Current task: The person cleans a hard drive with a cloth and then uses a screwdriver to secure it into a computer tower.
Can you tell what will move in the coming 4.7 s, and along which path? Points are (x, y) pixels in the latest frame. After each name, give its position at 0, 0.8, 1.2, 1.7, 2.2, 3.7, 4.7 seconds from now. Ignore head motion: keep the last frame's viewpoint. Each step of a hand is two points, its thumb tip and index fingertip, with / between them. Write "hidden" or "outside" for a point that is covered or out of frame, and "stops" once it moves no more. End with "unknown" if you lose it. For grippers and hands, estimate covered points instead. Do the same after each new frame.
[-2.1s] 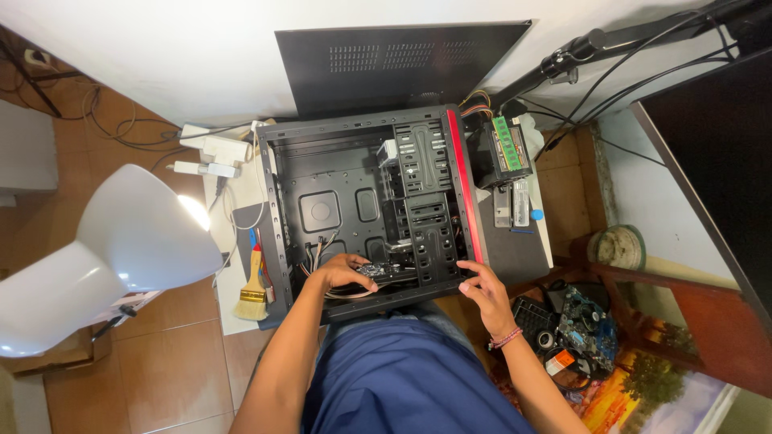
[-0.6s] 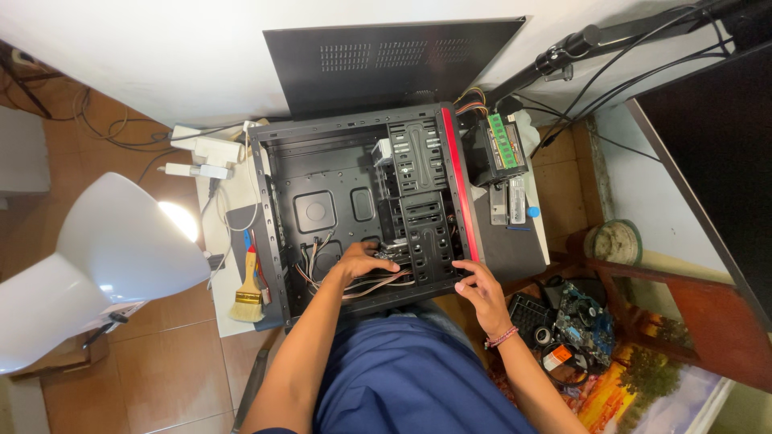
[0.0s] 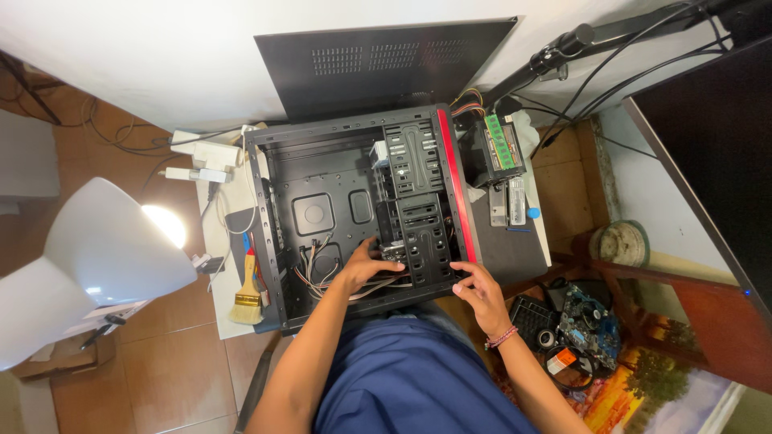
left hand: (399, 270)/(372, 237) (396, 268)/(369, 238) (399, 268)/(368, 233) (395, 276)/(368, 235) (390, 280)/(368, 239) (397, 282)/(371, 235) (382, 272)/(369, 242)
right hand: (456, 286)/(453, 267) (461, 285)/(455, 267) (464, 283)/(457, 266) (464, 283)/(458, 266) (463, 285)/(456, 267) (436, 284)/(439, 271) (424, 280)/(429, 264)

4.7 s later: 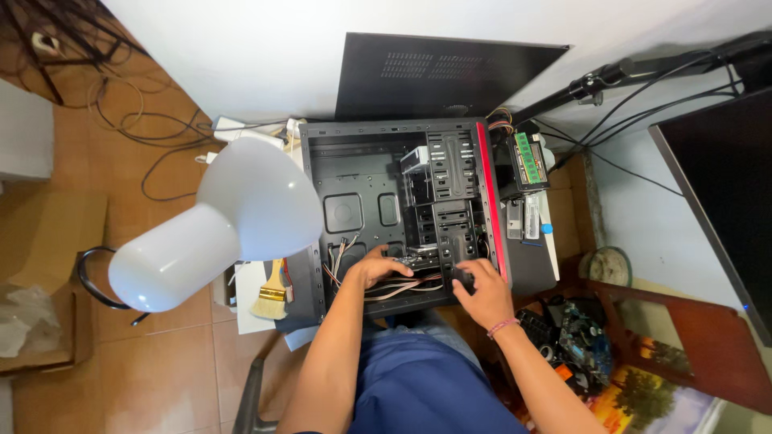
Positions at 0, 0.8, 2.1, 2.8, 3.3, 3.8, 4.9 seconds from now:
hard drive: (416, 260) (398, 264) (391, 237) (413, 256) (457, 225) (469, 229) (410, 262)
left hand: (406, 275)/(387, 247) (394, 278)/(384, 253) (400, 270)/(386, 187) (402, 288)/(438, 217) (400, 245)/(379, 185) (372, 224)/(349, 194) (397, 283)/(399, 261)
right hand: (457, 283)/(463, 267) (415, 276)/(411, 264) (399, 262)/(408, 255) (411, 253)/(419, 200) (461, 225)/(473, 188) (476, 229)/(487, 196) (423, 299)/(471, 240)

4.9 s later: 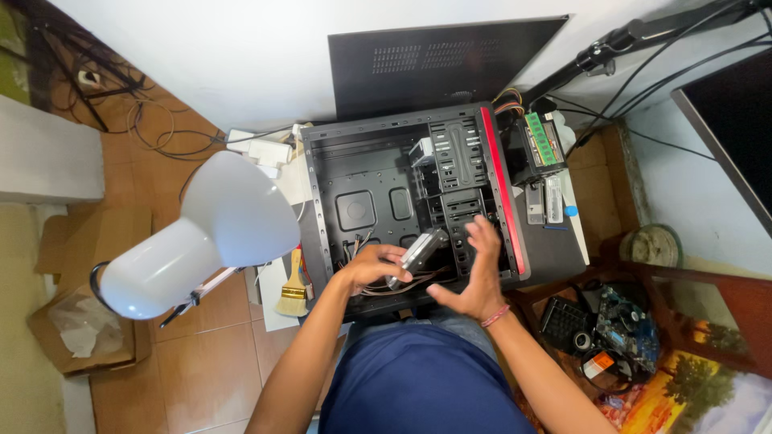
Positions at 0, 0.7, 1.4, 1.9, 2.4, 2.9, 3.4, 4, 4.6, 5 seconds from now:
hard drive: (417, 256) (408, 262) (424, 260) (424, 256) (430, 254) (437, 248) stops
left hand: (405, 277)/(408, 255) (382, 282)/(393, 261) (405, 273)/(407, 257) (405, 270)/(406, 253) (413, 267)/(414, 250) (435, 262)/(418, 229) (440, 261)/(416, 220) (432, 257)/(405, 234) (436, 259)/(404, 228) (438, 258)/(405, 226)
right hand: (427, 292)/(469, 230) (498, 262)/(539, 227) (485, 266)/(518, 230) (482, 265)/(513, 228) (480, 263)/(510, 228) (478, 264)/(510, 229) (479, 265)/(509, 229) (480, 265)/(510, 229) (484, 266)/(514, 230) (487, 266)/(511, 230)

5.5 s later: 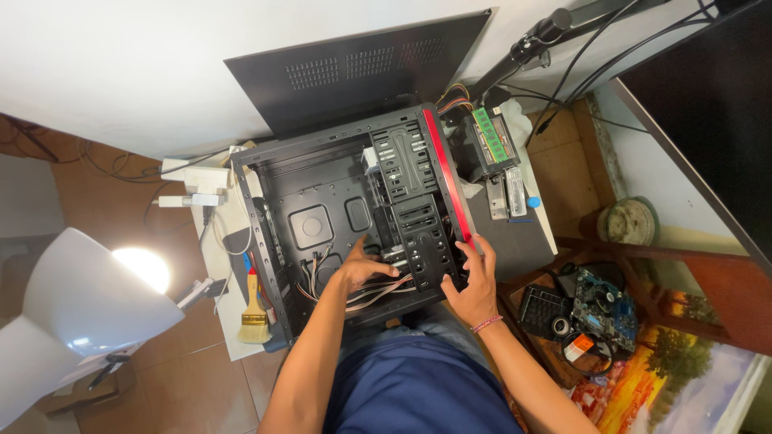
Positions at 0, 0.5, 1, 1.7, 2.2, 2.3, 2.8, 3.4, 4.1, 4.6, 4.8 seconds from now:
left hand: (392, 275)/(364, 236) (393, 276)/(364, 239) (394, 276)/(364, 246) (394, 276)/(366, 247) (401, 277)/(387, 260) (399, 276)/(389, 263) (398, 274)/(399, 264) stops
right hand: (447, 278)/(459, 243) (438, 274)/(454, 248) (436, 274)/(448, 254) (435, 272)/(448, 260) (434, 271)/(450, 260) (434, 271)/(450, 258) (434, 272)/(451, 256) (435, 276)/(450, 247) (461, 273)/(463, 251) (496, 225)/(496, 223) (496, 208)/(492, 206)

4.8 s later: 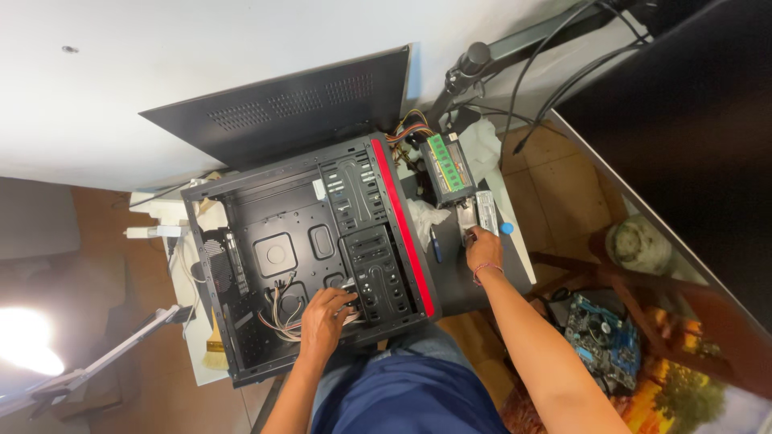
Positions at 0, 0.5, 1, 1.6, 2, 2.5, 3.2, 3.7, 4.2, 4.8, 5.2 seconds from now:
left hand: (350, 309)/(353, 296) (349, 311)/(352, 295) (351, 309)/(352, 291) (323, 280)/(321, 272) (344, 298)/(348, 290) (348, 293)/(348, 288) (350, 299)/(350, 290) stops
right hand: (469, 237)/(466, 234) (472, 224)/(467, 222) (462, 244)/(464, 241) (437, 265)/(440, 255) (414, 302)/(414, 294) (396, 307)/(402, 293) (366, 304)/(366, 299) (361, 305)/(360, 299) (369, 300)/(370, 295) (387, 299)/(387, 294) (389, 298)/(389, 295)

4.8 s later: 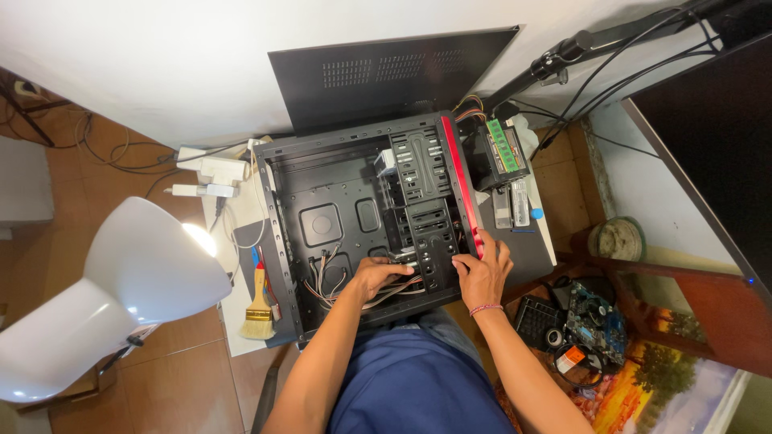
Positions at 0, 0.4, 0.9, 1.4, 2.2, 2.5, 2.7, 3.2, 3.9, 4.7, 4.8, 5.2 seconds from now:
blue-handled screwdriver: (488, 222) (488, 222) (488, 222) (488, 222) (488, 222) (488, 222) (488, 222) (488, 222) (488, 222) (475, 222) (478, 225) (518, 238)
right hand: (456, 264)/(457, 259) (456, 264)/(457, 260) (457, 264)/(460, 262) (456, 266)/(459, 264) (455, 262)/(458, 259) (452, 261)/(458, 259) (451, 258)/(460, 258) (465, 256)/(462, 253) (507, 213)/(514, 219) (473, 229)/(480, 221) (477, 231)/(485, 225) (514, 242)/(517, 233)

